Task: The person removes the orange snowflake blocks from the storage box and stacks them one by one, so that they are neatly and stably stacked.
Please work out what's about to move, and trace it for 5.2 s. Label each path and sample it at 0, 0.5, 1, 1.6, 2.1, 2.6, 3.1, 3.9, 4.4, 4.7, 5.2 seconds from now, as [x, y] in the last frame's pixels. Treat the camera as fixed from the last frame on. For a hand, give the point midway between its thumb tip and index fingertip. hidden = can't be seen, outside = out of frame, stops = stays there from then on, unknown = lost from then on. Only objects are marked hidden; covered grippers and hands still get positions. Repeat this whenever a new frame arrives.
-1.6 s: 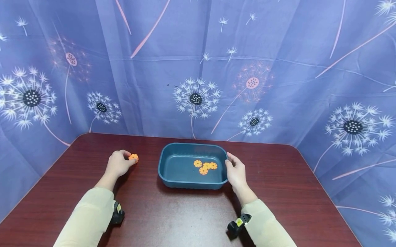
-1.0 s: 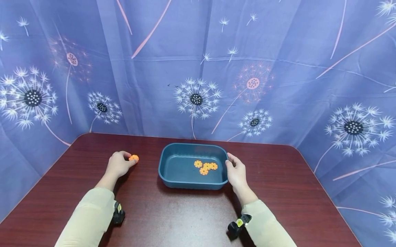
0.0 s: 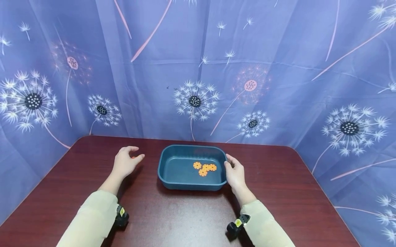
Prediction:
left hand: [142, 152] [158, 150] [174, 152] [186, 153] [195, 155] [199, 155] [201, 163] [201, 166] [199, 168] [198, 166] [196, 162]

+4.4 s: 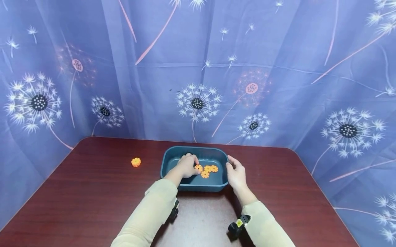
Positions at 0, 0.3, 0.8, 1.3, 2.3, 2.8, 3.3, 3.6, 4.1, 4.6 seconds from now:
orange snowflake block: [199, 168] [198, 167] [197, 166] [191, 163] [179, 157] [167, 154] [153, 154] [146, 155] [137, 156] [135, 159]
left hand: [201, 169] [200, 167] [198, 163] [193, 160] [179, 155] [166, 152] [151, 152] [144, 152] [135, 154] [133, 156]

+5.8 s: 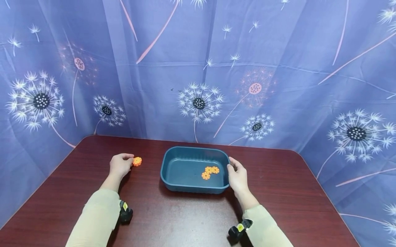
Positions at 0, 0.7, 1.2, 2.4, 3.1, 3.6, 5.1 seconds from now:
left hand: [135, 157] [137, 151] [150, 148] [190, 153] [211, 162] [219, 166] [219, 174]

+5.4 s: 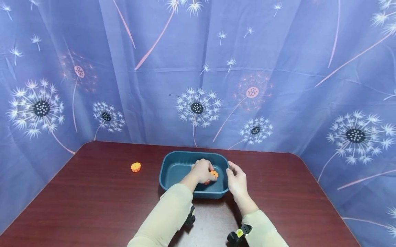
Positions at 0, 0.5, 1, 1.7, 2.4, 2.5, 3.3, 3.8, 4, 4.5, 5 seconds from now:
orange snowflake block: [214, 174] [212, 168] [205, 165] [190, 160] [172, 157] [169, 156] [152, 157] [142, 158] [139, 159] [135, 162] [135, 163]
left hand: [217, 176] [214, 169] [207, 166] [193, 162] [174, 158] [171, 158] [154, 157] [143, 159] [140, 159] [137, 163] [137, 164]

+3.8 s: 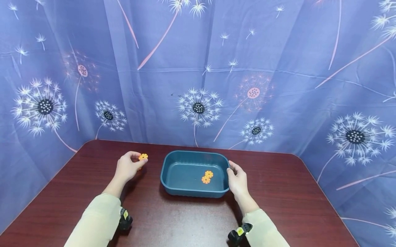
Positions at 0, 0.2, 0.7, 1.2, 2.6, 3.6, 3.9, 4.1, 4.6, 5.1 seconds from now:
orange snowflake block: [144, 157] [141, 158] [137, 161] stops
left hand: [145, 158] [142, 158] [138, 162] [139, 163] [139, 164] [174, 156] [185, 159] [192, 161] [204, 164] [211, 167]

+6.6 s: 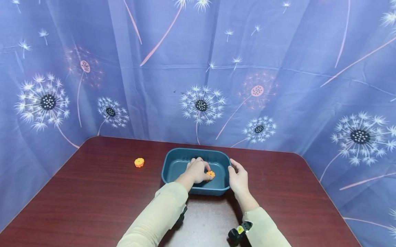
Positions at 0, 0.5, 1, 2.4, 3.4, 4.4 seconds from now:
orange snowflake block: [210, 174] [210, 175] [212, 171] [200, 164] [181, 157] [152, 153]
left hand: [214, 176] [212, 176] [213, 172] [203, 164] [184, 156] [154, 153]

